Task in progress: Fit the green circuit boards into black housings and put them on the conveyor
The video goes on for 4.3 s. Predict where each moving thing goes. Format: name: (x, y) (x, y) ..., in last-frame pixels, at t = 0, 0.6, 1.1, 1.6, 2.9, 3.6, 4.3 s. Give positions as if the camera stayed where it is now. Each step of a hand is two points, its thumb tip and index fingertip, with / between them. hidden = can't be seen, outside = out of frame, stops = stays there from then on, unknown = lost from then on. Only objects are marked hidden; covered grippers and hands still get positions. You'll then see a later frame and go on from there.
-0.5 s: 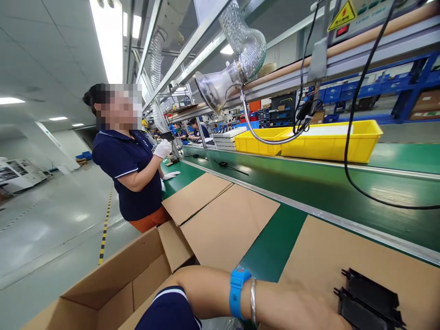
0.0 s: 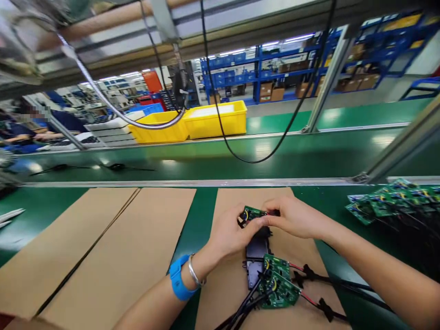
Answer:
green circuit board with cables: (252, 215) (253, 219) (255, 220) (252, 221) (256, 220) (258, 222) (261, 220)
black plastic housing: (258, 233) (256, 225) (257, 225) (253, 226) (256, 223) (258, 223) (261, 222)
left hand: (260, 221)/(253, 221) (252, 224)/(248, 218) (249, 228)/(253, 215) (242, 228)/(245, 221) (242, 222)/(243, 223) (245, 224)/(250, 223) (256, 233)/(261, 229)
right hand: (261, 219)/(270, 224) (260, 220)/(254, 218) (263, 220)/(257, 221) (258, 225)/(257, 223) (253, 223)/(254, 216) (260, 233)/(256, 215) (268, 233)/(264, 215)

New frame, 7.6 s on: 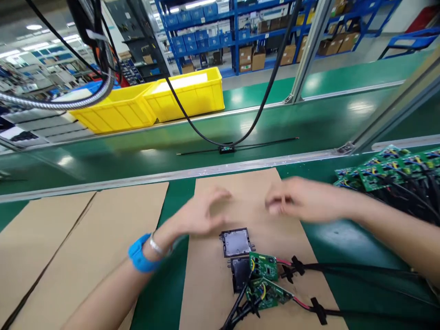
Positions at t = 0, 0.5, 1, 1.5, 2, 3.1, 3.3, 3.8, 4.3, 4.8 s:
green circuit board with cables: (264, 267) (250, 229) (241, 238) (240, 238) (234, 240) (236, 239) (235, 240) (239, 240) stops
left hand: (225, 216)/(230, 194) (253, 243)/(251, 235) (236, 253)/(230, 232) (232, 251)/(232, 228) (231, 250)/(232, 226) (222, 235)/(228, 231) (219, 241)/(223, 234) (223, 239)/(227, 236) (225, 240)/(227, 241) (232, 246)/(233, 243)
right hand: (272, 207)/(271, 207) (269, 228)/(272, 234) (250, 237)/(239, 236) (243, 231)/(239, 233) (241, 234)/(239, 235) (246, 237)/(240, 235) (247, 238)/(238, 236) (233, 239)/(237, 229) (234, 232)/(229, 223) (245, 240)/(239, 234)

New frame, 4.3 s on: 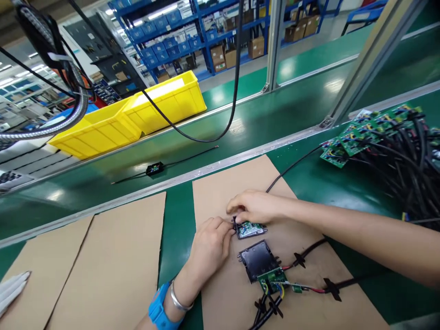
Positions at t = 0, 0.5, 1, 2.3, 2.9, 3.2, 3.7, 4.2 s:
green circuit board with cables: (250, 227) (247, 227) (252, 223) (232, 225) (248, 221) (250, 218) (251, 219) (237, 225)
black plastic housing: (250, 228) (248, 228) (250, 224) (239, 224) (249, 221) (250, 218) (251, 219) (238, 225)
left hand: (231, 230)/(233, 231) (238, 234)/(239, 231) (238, 237)/(244, 231) (240, 238)/(250, 236) (236, 242)/(248, 236) (240, 245)/(259, 225) (240, 236)/(251, 212) (238, 236)/(236, 217)
right hand: (238, 221)/(232, 214) (250, 226)/(244, 221) (259, 226)/(242, 215) (258, 215)/(266, 222) (258, 219)/(263, 223) (268, 214)/(261, 213) (267, 211)/(264, 215) (252, 220)/(248, 214)

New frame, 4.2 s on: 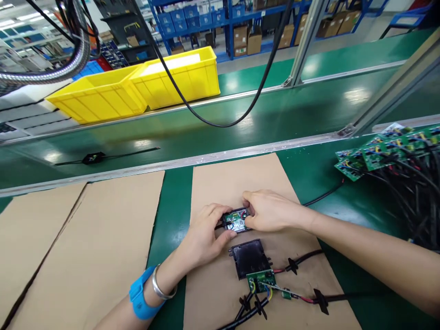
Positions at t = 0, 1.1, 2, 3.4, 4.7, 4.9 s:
green circuit board with cables: (236, 221) (222, 227) (159, 154) stops
black plastic housing: (236, 221) (222, 227) (159, 155) stops
green circuit board with cables: (280, 291) (280, 291) (280, 291) (252, 261) (242, 250) (243, 249)
black plastic housing: (250, 258) (250, 258) (250, 258) (250, 258) (243, 253) (244, 251)
left hand: (233, 232)/(234, 212) (220, 230)/(221, 229) (249, 277)/(241, 226) (252, 276)/(245, 264) (234, 266)/(243, 236) (232, 265)/(244, 234)
right hand: (250, 219)/(247, 211) (228, 233)/(236, 236) (275, 250)/(275, 240) (272, 259)/(278, 267) (253, 245)/(251, 244) (250, 246)/(248, 249)

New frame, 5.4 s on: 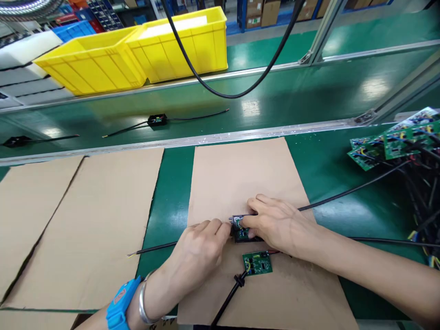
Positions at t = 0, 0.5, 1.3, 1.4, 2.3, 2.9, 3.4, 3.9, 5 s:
green circuit board with cables: (241, 227) (243, 226) (239, 232) (239, 232) (251, 226) (251, 225) (249, 224) (252, 225) (248, 222)
black plastic housing: (243, 230) (239, 229) (237, 232) (237, 232) (249, 227) (252, 226) (250, 227) (242, 225) (241, 223)
left hand: (219, 233)/(228, 234) (227, 229)/(229, 232) (224, 228)/(226, 235) (224, 228)/(226, 234) (241, 245)/(247, 240) (238, 243)/(248, 239) (233, 242)/(259, 222) (232, 242)/(259, 223) (247, 263)/(265, 226)
right hand: (253, 226)/(253, 231) (254, 223)/(250, 227) (235, 219)/(233, 215) (234, 216)/(231, 215) (262, 241)/(254, 222) (267, 225)/(276, 237) (269, 224)/(276, 237) (266, 229)/(272, 235) (275, 224)/(272, 230)

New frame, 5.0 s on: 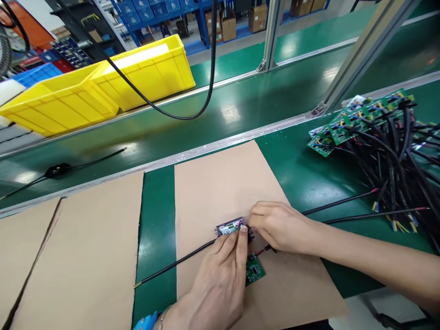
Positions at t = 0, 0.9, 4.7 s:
green circuit board with cables: (233, 229) (222, 208) (101, 169)
black plastic housing: (233, 231) (223, 209) (102, 170)
left hand: (237, 271)/(247, 230) (171, 223)/(175, 224) unknown
right hand: (257, 225)/(257, 232) (273, 185)/(263, 189) unknown

